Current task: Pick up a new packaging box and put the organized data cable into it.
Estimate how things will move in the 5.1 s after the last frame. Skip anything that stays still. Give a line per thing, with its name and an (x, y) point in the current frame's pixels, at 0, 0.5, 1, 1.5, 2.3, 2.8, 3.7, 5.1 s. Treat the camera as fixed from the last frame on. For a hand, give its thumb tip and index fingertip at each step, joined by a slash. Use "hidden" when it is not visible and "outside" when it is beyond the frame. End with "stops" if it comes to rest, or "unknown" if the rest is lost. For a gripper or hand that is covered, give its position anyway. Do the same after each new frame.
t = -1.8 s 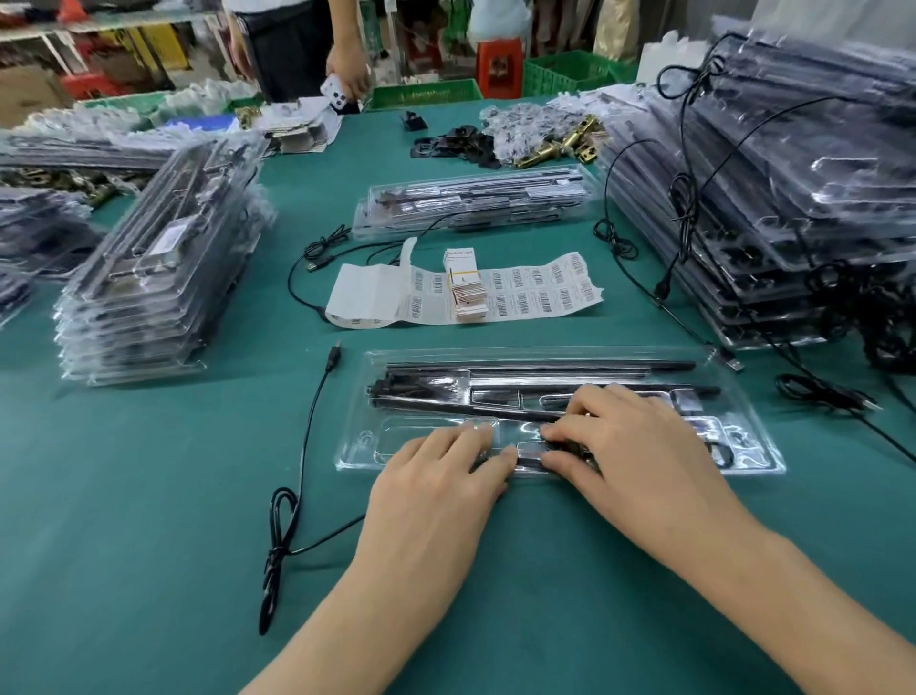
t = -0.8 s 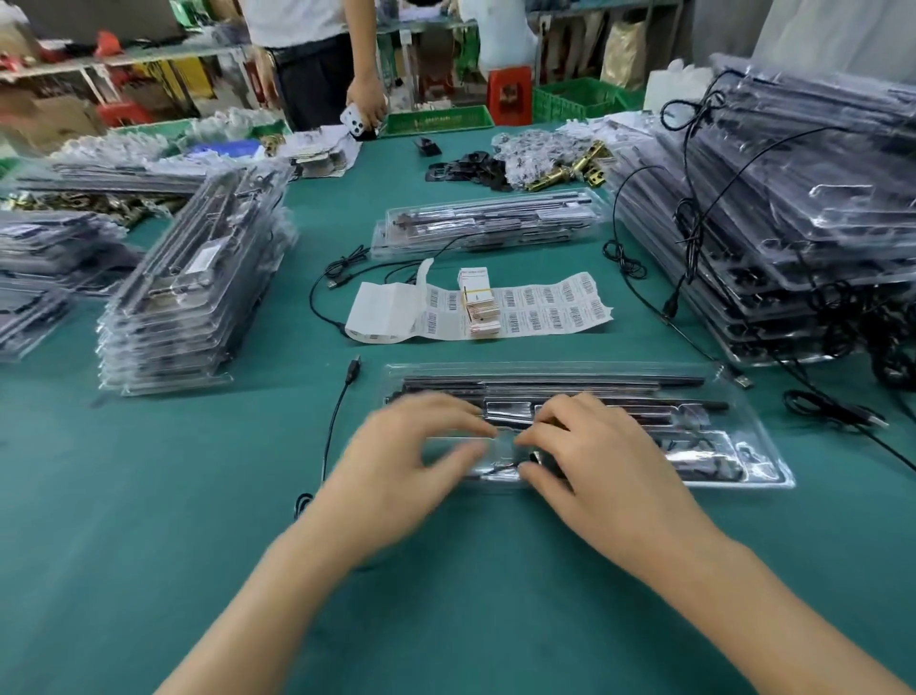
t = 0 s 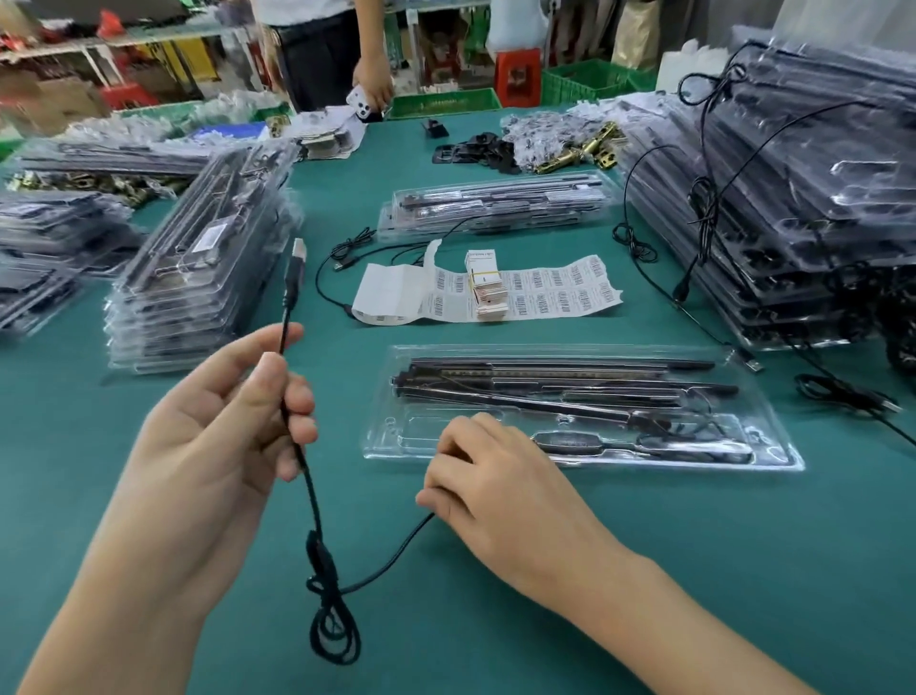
black USB cable: (328, 580) (432, 461) (404, 476) (454, 442) (453, 479) (448, 489) (477, 495) (463, 499)
left hand: (272, 371)/(303, 338) (475, 448)/(469, 430) (412, 483)/(434, 458) (445, 433)/(446, 414) (452, 474)/(425, 473) (433, 511)/(430, 459) (449, 510)/(442, 493) (444, 504)/(455, 482)
right hand: (421, 483)/(441, 489) (530, 421)/(530, 430) (550, 451)/(522, 426) (461, 446)/(481, 459) (463, 513)/(467, 480) (503, 523)/(490, 509) (569, 494)/(571, 482) (475, 490)/(495, 500)

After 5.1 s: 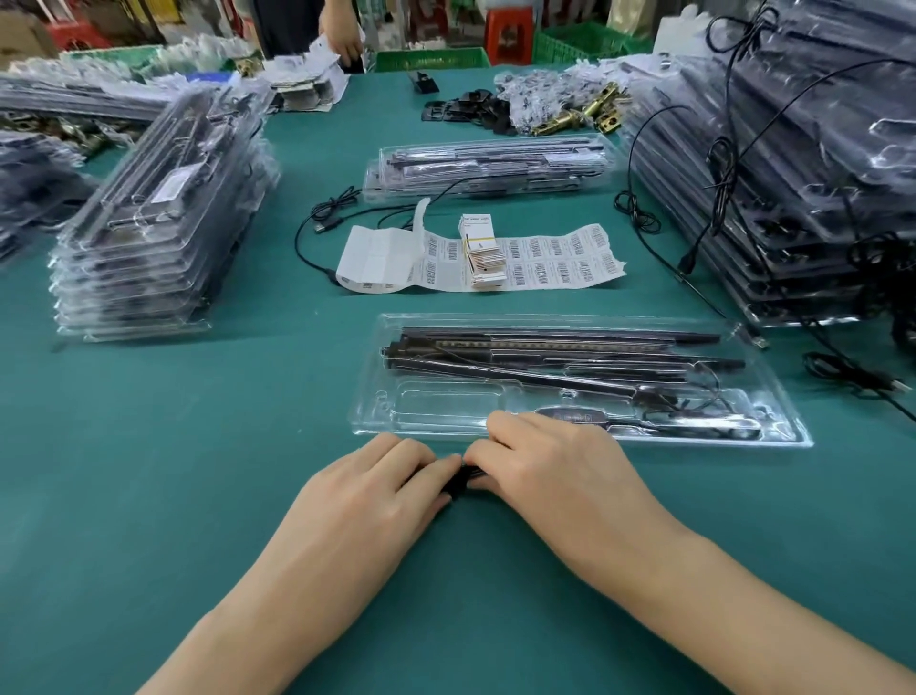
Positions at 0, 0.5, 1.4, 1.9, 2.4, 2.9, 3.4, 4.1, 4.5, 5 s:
black USB cable: (459, 480) (467, 465) (454, 432) (456, 432) (457, 429) (458, 432) (456, 429) (486, 434) (475, 429) (486, 425)
left hand: (440, 487)/(451, 463) (417, 473)/(434, 440) (399, 418)/(406, 426) (390, 423)/(408, 423) (401, 412)/(405, 426) (416, 468)/(428, 431) (432, 472)/(409, 411) (476, 414)/(461, 425) (466, 417)/(452, 427) (483, 412)/(455, 430)
right hand: (472, 471)/(494, 482) (469, 434)/(469, 398) (492, 391)/(503, 413) (493, 393)/(507, 417) (492, 388)/(503, 409) (490, 390)/(506, 413) (494, 390)/(503, 415) (495, 387)/(505, 411) (514, 430)/(512, 405) (543, 414)/(546, 418)

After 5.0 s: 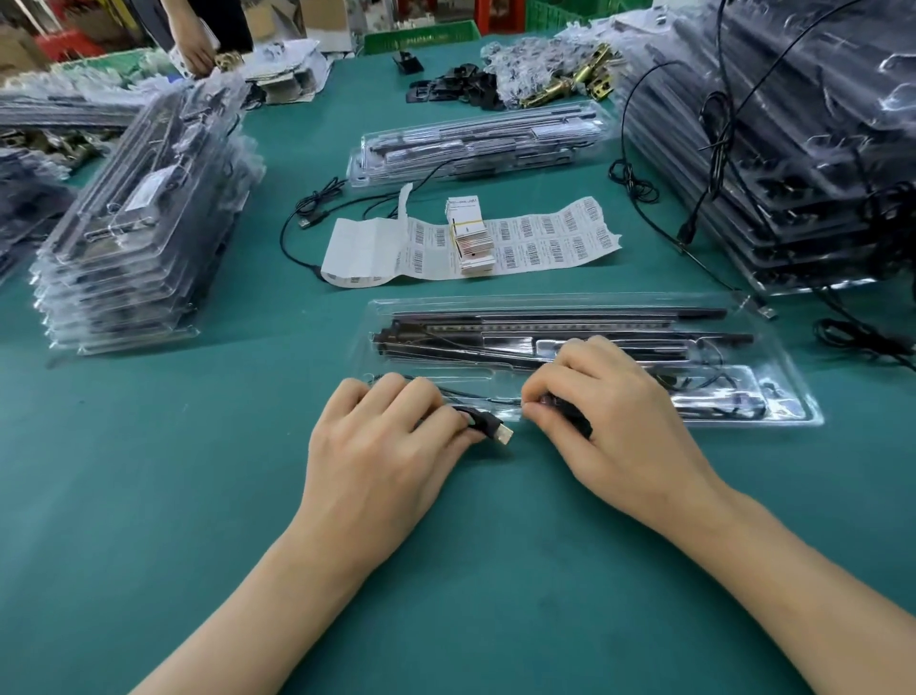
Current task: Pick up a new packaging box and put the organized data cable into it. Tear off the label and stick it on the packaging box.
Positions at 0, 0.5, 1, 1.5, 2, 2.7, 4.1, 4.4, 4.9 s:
black USB cable: (475, 417) (468, 415) (428, 389) (429, 396) (427, 394) (424, 405) (428, 384) stops
left hand: (469, 405)/(443, 425) (482, 418)/(484, 421) (464, 402)/(458, 414) (436, 421)/(447, 418) (415, 413)/(447, 412) (400, 425)/(408, 426) (367, 328)/(381, 333) (436, 207)/(439, 211) (490, 207)/(478, 224)
right hand: (534, 403)/(537, 407) (533, 402)/(533, 406) (535, 403)/(537, 408) (537, 403)/(538, 411) (536, 402)/(537, 409) (536, 403)/(537, 409) (535, 408)/(540, 412) (526, 417)/(534, 413) (526, 344)/(530, 340)

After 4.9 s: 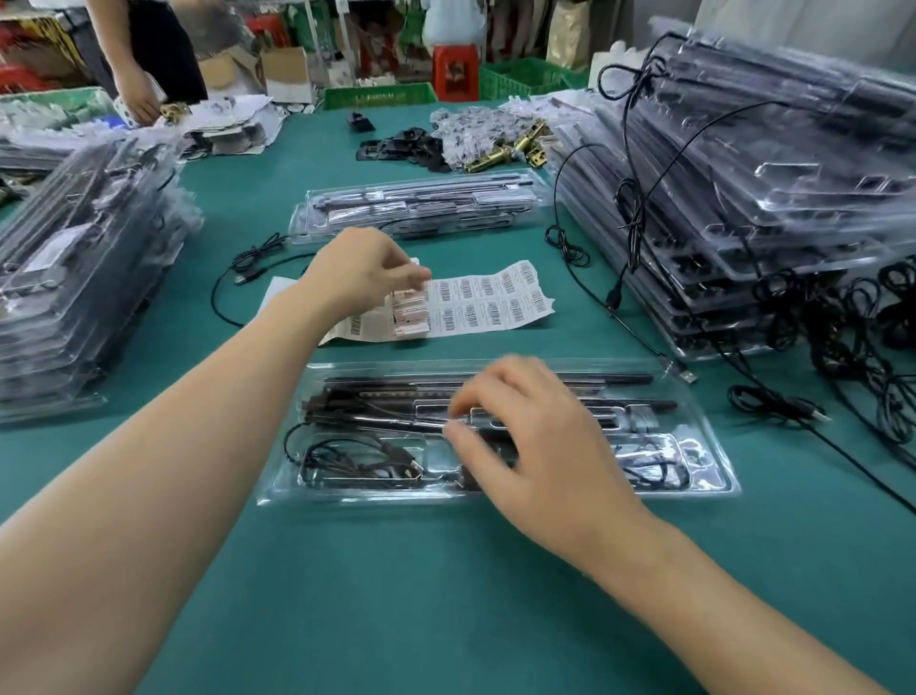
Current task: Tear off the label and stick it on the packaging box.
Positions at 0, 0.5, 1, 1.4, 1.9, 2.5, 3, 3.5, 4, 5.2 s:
white printed label card: hidden (394, 268) (397, 271) (393, 271) (390, 270) (420, 286) (425, 297) (453, 288) (493, 373) (378, 543)
rubber-banded stack of label cards: (411, 307) (387, 288) (390, 288) (397, 293) (399, 295) (419, 307) (419, 313) (425, 314) (416, 315) (400, 312)
left hand: (428, 271)/(417, 286) (388, 274)/(403, 274) (394, 264)/(386, 259) (378, 255)/(372, 252) (377, 251)/(369, 254) (407, 299)/(418, 271) (426, 320)/(433, 298) (418, 320)/(432, 293) (412, 339)/(435, 298) (351, 513)/(349, 489)
right hand: (452, 422)/(457, 416) (383, 291)/(398, 275) (382, 284)/(413, 264) (385, 289)/(415, 296) (382, 280)/(417, 301) (406, 293)/(415, 266) (433, 300)/(421, 302) (470, 267)/(466, 272) (530, 337)/(506, 341) (395, 523)/(394, 526)

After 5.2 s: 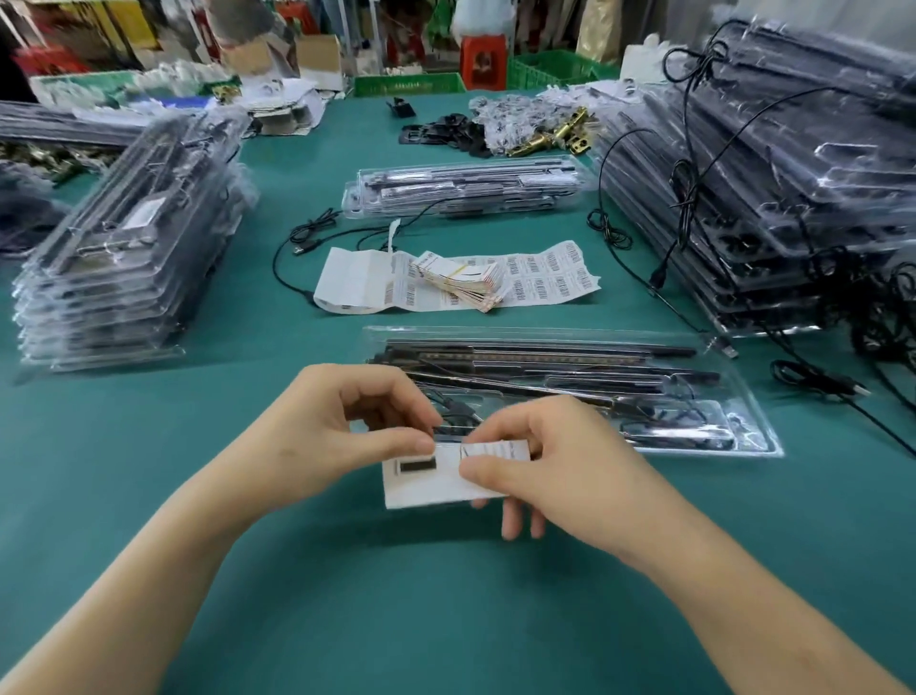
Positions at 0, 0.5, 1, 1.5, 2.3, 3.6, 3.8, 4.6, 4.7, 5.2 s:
white printed label card: (455, 474) (443, 490) (426, 465) (381, 488) (392, 437) (383, 416) (390, 413) (410, 412) (408, 411) (418, 406)
left hand: (433, 446)/(430, 426) (383, 438)/(390, 414) (384, 436)/(387, 421) (387, 439)/(386, 426) (384, 439)/(386, 427) (364, 447)/(350, 404) (375, 445)/(362, 398) (378, 443)/(380, 428) (389, 468)/(380, 427) (431, 490)/(440, 417)
right hand: (468, 459)/(467, 462) (466, 482)/(442, 477) (438, 463)/(422, 456) (399, 491)/(386, 496) (379, 466)/(377, 450) (496, 421)/(507, 429) stops

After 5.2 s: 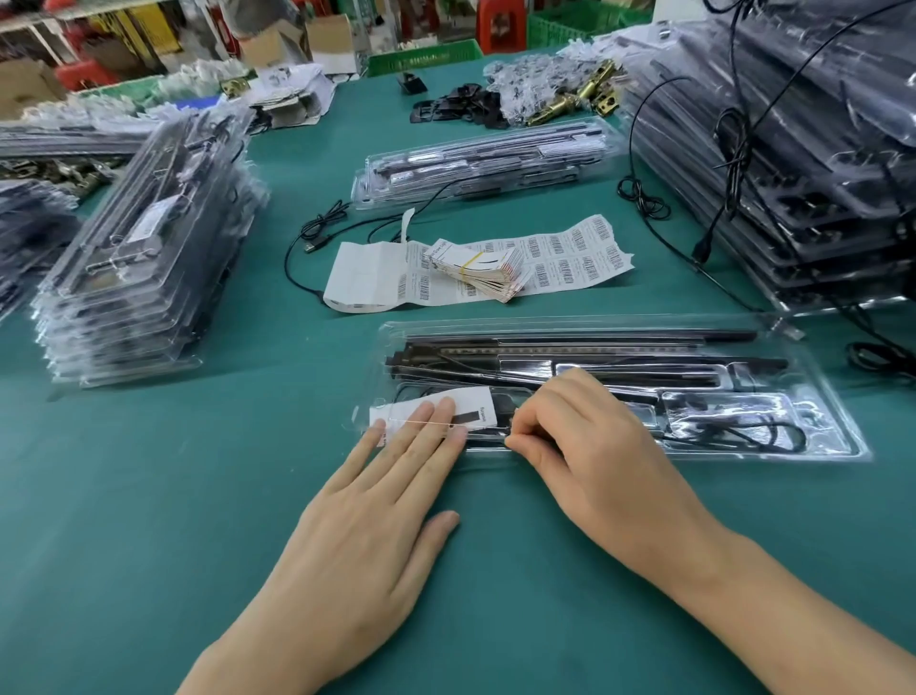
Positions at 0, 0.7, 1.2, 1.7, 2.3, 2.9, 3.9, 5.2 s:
white printed label card: (432, 413) (453, 419) (442, 425) (438, 424) (438, 424) (433, 411) (456, 413) (456, 427)
left hand: (448, 506)/(456, 425) (464, 509)/(485, 427) (423, 510)/(449, 448) (381, 447)/(339, 415) (449, 545)/(452, 483) (430, 522)/(415, 437) (429, 497)/(463, 436) (384, 463)/(393, 424)
right hand: (518, 429)/(533, 441) (518, 428)/(533, 441) (519, 431)/(532, 442) (514, 433)/(528, 443) (516, 431)/(529, 444) (517, 431)/(530, 442) (516, 429)/(531, 442) (503, 455)/(483, 435)

